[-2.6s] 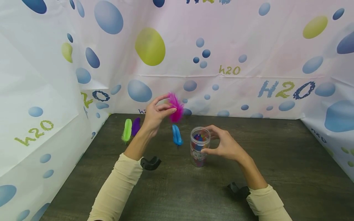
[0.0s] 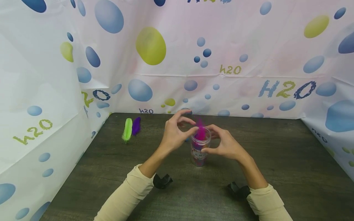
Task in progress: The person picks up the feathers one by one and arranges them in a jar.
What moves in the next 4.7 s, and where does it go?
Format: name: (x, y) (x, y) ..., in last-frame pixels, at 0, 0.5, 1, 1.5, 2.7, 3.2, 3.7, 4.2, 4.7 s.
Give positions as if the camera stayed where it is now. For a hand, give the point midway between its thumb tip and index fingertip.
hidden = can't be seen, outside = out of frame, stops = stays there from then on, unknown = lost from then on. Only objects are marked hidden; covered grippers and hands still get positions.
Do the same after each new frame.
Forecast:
pink feather: (201, 133) (208, 141) stops
blue feather: (179, 137) (179, 137) (179, 137) (179, 137) (179, 138) (176, 134) (170, 136) (170, 134) (172, 127)
left hand: (194, 120) (187, 120) (174, 124) (160, 124) (167, 129) (164, 127) (158, 125) (159, 124) (161, 123)

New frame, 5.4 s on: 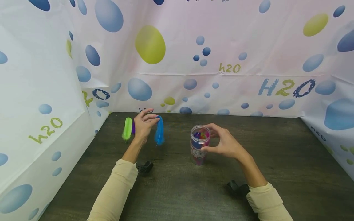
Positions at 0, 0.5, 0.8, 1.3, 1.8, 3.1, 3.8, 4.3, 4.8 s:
blue feather: (160, 131) (164, 126) (170, 123) (175, 119) (182, 114) (196, 126) (199, 135) (197, 142) (197, 142)
left hand: (156, 114) (157, 107) (160, 107) (163, 101) (168, 96) (191, 107) (195, 114) (191, 113) (172, 118)

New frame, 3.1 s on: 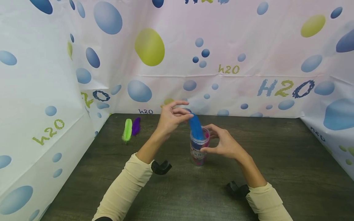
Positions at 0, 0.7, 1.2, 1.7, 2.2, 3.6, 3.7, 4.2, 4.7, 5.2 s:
blue feather: (196, 127) (199, 136) (196, 143) stops
left hand: (190, 109) (194, 115) (190, 114) (172, 119) (156, 125) (131, 125) (131, 126) (130, 125) (128, 124) (124, 123)

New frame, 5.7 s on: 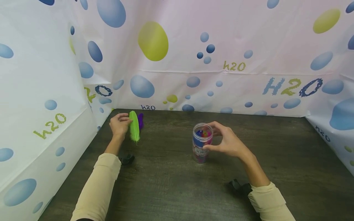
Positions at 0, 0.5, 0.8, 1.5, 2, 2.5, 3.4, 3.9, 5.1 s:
green feather: (134, 126) (141, 124) (141, 124) (145, 123) (149, 121) (154, 121) (159, 119) (168, 120) (188, 110)
left hand: (129, 117) (133, 114) (135, 112) (137, 110) (142, 108) (146, 106) (151, 101) (159, 99) (173, 90)

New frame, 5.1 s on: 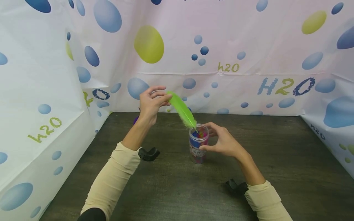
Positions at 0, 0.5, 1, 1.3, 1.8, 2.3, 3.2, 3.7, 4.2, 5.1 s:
green feather: (183, 110) (189, 118) (193, 125) (195, 138) stops
left hand: (169, 91) (178, 98) (187, 107) (190, 111) (176, 106) (157, 107) (142, 118) (141, 121) stops

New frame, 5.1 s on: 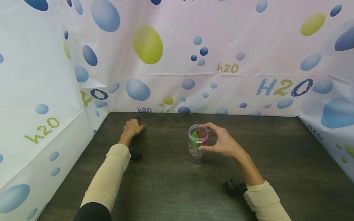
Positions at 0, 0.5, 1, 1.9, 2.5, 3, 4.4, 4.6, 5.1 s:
purple feather: (138, 120) (134, 122) (132, 128) (137, 134) (143, 129) (149, 124) (169, 118) (174, 116) (186, 118)
left hand: (139, 123) (132, 121) (127, 121) (131, 124) (138, 115) (143, 109) (159, 93) (164, 91) (175, 92)

